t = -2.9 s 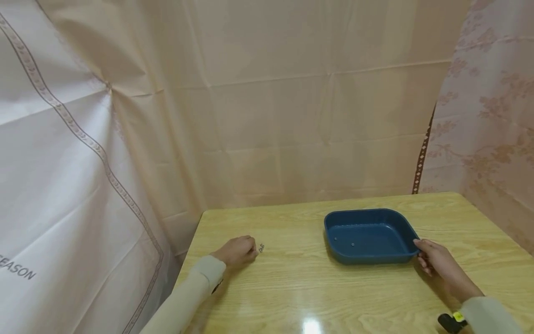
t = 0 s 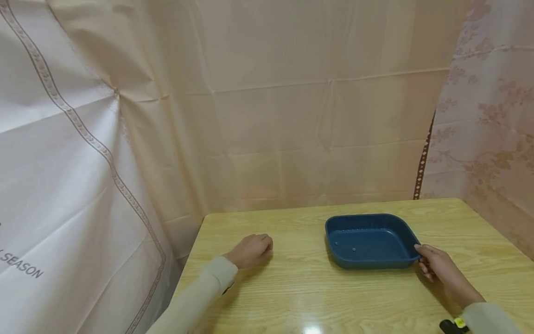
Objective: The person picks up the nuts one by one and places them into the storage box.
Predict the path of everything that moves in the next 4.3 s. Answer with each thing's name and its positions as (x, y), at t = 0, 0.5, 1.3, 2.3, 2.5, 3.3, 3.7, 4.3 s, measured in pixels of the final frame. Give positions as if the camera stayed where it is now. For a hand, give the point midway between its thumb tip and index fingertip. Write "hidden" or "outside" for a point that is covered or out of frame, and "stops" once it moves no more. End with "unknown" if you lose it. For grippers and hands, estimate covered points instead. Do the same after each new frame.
left hand: (272, 251) (275, 251) (284, 251) (292, 250) (294, 251) (303, 250) (307, 250) (313, 249)

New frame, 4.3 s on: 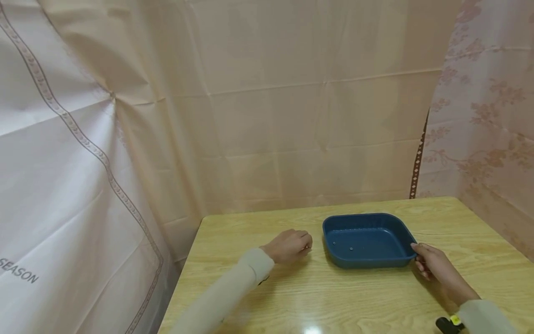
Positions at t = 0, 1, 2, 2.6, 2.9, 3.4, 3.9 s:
left hand: (310, 249) (320, 245) (343, 246) (354, 251) (360, 254) (367, 257) (372, 258)

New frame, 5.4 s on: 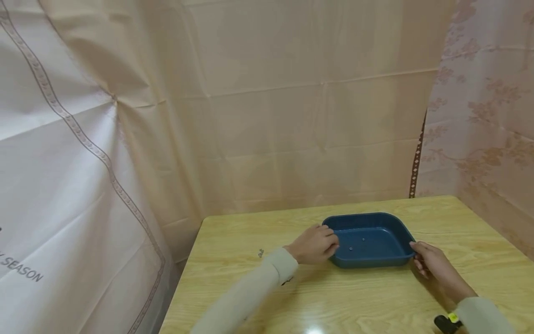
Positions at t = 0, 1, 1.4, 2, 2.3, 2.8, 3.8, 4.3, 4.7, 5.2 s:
left hand: (338, 247) (300, 251) (285, 253) (273, 255) (267, 256) (262, 257) (258, 258) (258, 259) (258, 259) (261, 255)

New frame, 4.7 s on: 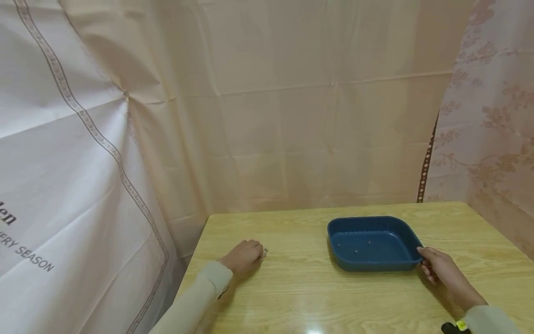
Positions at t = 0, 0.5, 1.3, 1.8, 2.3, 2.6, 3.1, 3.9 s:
left hand: (262, 258) (266, 254) (273, 253) (277, 251) (282, 248) (286, 247) (293, 246) (302, 246)

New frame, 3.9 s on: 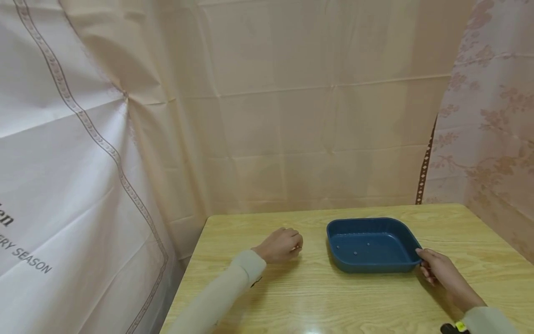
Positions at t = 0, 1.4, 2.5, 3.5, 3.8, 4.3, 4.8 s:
left hand: (301, 247) (320, 247) (330, 246) (346, 254) (346, 254) (346, 254) (336, 249)

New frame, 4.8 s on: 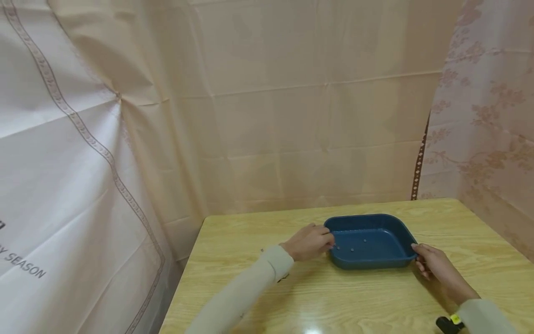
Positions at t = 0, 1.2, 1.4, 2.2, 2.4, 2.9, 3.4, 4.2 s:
left hand: (333, 247) (285, 250) (277, 250) (260, 253) (259, 255) (264, 257) (262, 254) (259, 253)

